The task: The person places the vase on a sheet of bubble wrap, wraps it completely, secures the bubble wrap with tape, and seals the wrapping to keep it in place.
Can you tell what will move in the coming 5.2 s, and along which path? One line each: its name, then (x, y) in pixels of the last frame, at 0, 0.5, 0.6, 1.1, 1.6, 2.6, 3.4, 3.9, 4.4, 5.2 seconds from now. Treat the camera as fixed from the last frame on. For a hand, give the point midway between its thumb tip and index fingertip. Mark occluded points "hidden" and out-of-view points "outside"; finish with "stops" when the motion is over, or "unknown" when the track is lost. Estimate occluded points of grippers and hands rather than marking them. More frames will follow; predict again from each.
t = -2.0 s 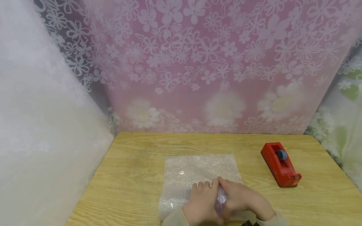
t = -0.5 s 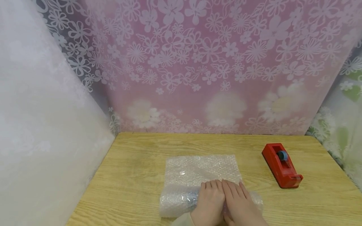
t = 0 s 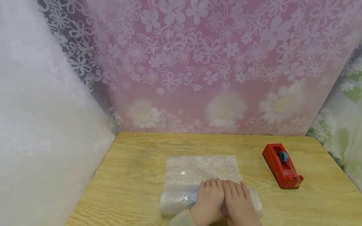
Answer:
left hand: (224, 199) (227, 200) (225, 199) (225, 202) (233, 209) stops
right hand: (226, 194) (224, 197) (224, 197) (222, 198) (228, 205) stops

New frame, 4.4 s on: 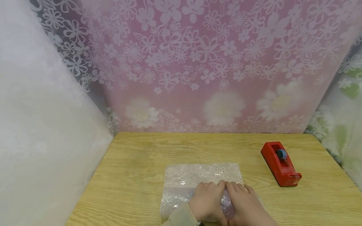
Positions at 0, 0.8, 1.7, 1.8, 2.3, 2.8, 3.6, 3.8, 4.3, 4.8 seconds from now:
left hand: (231, 207) (232, 206) (229, 208) (229, 207) (229, 205) (229, 203) (229, 201) (229, 202) (228, 201) (227, 198)
right hand: (226, 202) (225, 203) (225, 210) (226, 210) (227, 206) (228, 202) (226, 199) stops

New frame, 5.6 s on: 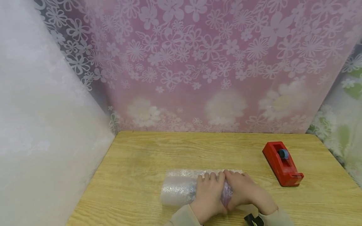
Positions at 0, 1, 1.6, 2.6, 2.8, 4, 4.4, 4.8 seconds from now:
left hand: (228, 195) (228, 188) (228, 189) (227, 192) (227, 192) (227, 193) (228, 193) (228, 191)
right hand: (226, 194) (226, 187) (226, 188) (226, 195) (225, 194) (225, 192) (226, 189) (227, 187)

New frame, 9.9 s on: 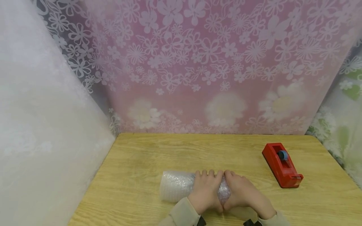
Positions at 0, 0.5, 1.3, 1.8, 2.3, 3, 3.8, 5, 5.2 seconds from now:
purple vase in bubble wrap: (209, 190) (209, 198) (209, 199) (209, 199) (210, 198) (212, 192) (212, 189) stops
left hand: (226, 194) (228, 200) (229, 202) (230, 200) (230, 199) (230, 192) (231, 191) (227, 186) (226, 184)
right hand: (225, 192) (226, 198) (226, 201) (226, 200) (227, 199) (228, 192) (228, 189) (242, 184) (248, 183)

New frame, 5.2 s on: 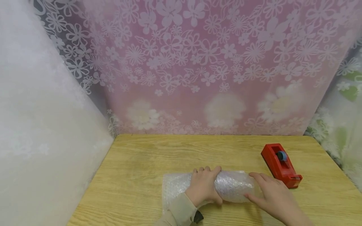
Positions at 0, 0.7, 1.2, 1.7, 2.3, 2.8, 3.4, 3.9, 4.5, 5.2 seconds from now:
purple vase in bubble wrap: (210, 188) (210, 184) (209, 184) (209, 184) (209, 181) stops
left hand: (226, 185) (224, 183) (224, 181) (224, 182) (224, 180) (223, 179) (225, 177) (225, 179) (226, 177) (230, 179)
right hand: (248, 184) (256, 182) (300, 171) (303, 176) (297, 178) stops

